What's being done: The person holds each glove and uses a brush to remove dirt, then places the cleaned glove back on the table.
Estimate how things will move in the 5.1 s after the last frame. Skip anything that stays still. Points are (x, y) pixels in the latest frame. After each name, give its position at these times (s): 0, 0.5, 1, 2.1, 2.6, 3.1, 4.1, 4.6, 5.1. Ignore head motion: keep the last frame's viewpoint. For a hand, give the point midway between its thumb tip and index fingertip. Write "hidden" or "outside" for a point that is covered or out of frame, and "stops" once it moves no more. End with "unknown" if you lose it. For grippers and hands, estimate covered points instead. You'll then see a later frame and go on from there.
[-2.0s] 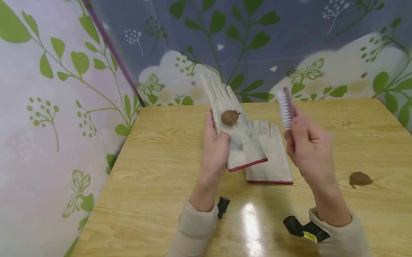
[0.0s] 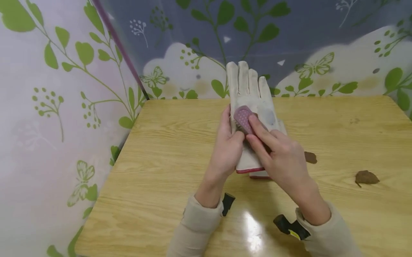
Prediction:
white work glove with red trim and a mud clump: (252, 120) (252, 125) (255, 126) (255, 124) (241, 119) (245, 117) (245, 115) (268, 132) (263, 131)
purple scrub brush with white bristles: (253, 131) (269, 123) (270, 120) (285, 122) (270, 120) (265, 125) (256, 127) (301, 123) (290, 115)
left hand: (239, 115) (241, 117) (243, 117) (236, 118) (227, 114) (233, 116) (234, 115) (250, 124) (248, 123)
right hand: (253, 127) (261, 121) (261, 119) (277, 111) (265, 117) (259, 121) (254, 122) (296, 117) (278, 116)

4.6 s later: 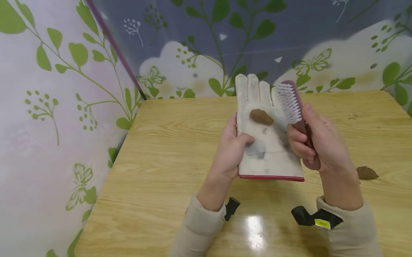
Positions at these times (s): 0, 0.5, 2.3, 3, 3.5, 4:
white work glove with red trim and a mud clump: (265, 131) (260, 130) (234, 100) (237, 107) (248, 118) (245, 108)
purple scrub brush with white bristles: (299, 121) (287, 113) (247, 131) (251, 132) (280, 124) (254, 132)
left hand: (248, 124) (245, 122) (235, 108) (233, 110) (235, 114) (238, 112)
right hand: (294, 116) (276, 115) (252, 122) (250, 127) (273, 113) (248, 128)

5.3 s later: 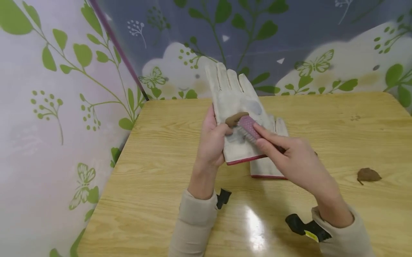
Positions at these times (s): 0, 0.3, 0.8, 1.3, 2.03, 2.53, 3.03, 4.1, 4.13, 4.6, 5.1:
white work glove with red trim and a mud clump: (236, 116) (246, 121) (242, 111) (265, 115) (244, 112) (265, 122) hidden (257, 120) (256, 120) (240, 112) (266, 117)
purple scrub brush with white bristles: (260, 136) (268, 130) (260, 135) (283, 119) (258, 130) (280, 117) (243, 139) (276, 120) (279, 120) (259, 129) (279, 120)
left hand: (227, 112) (234, 116) (237, 114) (259, 120) (241, 115) (257, 120) unknown
right hand: (256, 134) (260, 131) (255, 132) (274, 115) (255, 125) (272, 113) (244, 135) (270, 115) (271, 115) (251, 127) (271, 120)

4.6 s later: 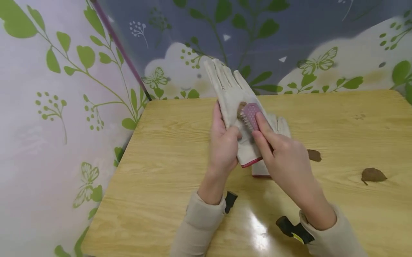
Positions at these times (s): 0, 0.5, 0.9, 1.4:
white work glove with red trim and a mud clump: (239, 112) (266, 116) (262, 116) (227, 107)
purple scrub brush with white bristles: (258, 128) (279, 120) (286, 121) (246, 142)
left hand: (230, 113) (258, 117) (246, 116) (222, 108)
right hand: (251, 126) (270, 119) (280, 113) (244, 137)

